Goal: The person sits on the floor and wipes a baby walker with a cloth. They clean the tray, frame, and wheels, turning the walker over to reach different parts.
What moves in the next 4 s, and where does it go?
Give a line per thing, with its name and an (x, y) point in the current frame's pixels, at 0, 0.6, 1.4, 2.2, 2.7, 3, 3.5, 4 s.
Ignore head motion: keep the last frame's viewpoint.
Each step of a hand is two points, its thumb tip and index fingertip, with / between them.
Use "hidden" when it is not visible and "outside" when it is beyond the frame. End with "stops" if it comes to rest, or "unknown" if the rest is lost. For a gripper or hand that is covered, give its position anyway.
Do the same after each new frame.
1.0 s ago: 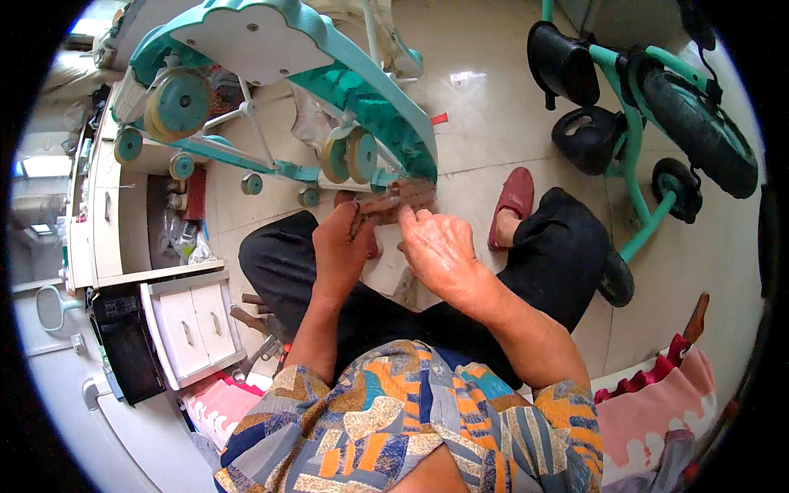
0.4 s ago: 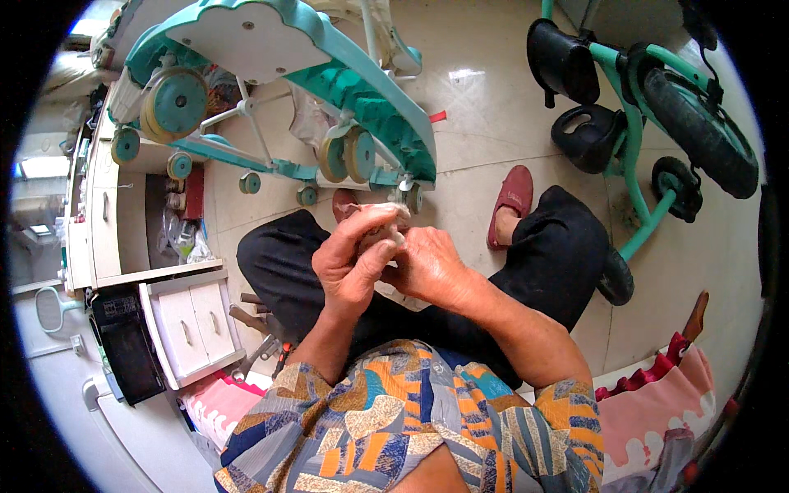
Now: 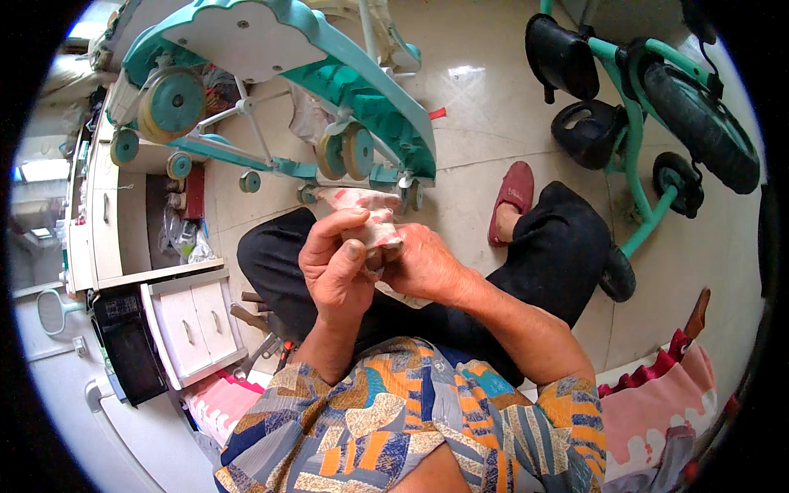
pink patterned cloth: (370, 219) (356, 237) (408, 275) (373, 210) (403, 180) (416, 162) (404, 160) (425, 183)
left hand: (355, 245)/(354, 212) (314, 232)/(298, 205) (406, 280)/(411, 221) (377, 222)/(377, 197) (302, 181)/(300, 163) (314, 104)/(302, 88) (344, 74)/(331, 62) (295, 81)/(302, 67)
right hand: (379, 268)/(376, 252) (400, 246)/(403, 243) (405, 268)/(402, 256) (380, 227)/(388, 203) (413, 190)/(412, 167) (413, 154)/(423, 159) (395, 144)/(399, 147) (415, 166)/(415, 166)

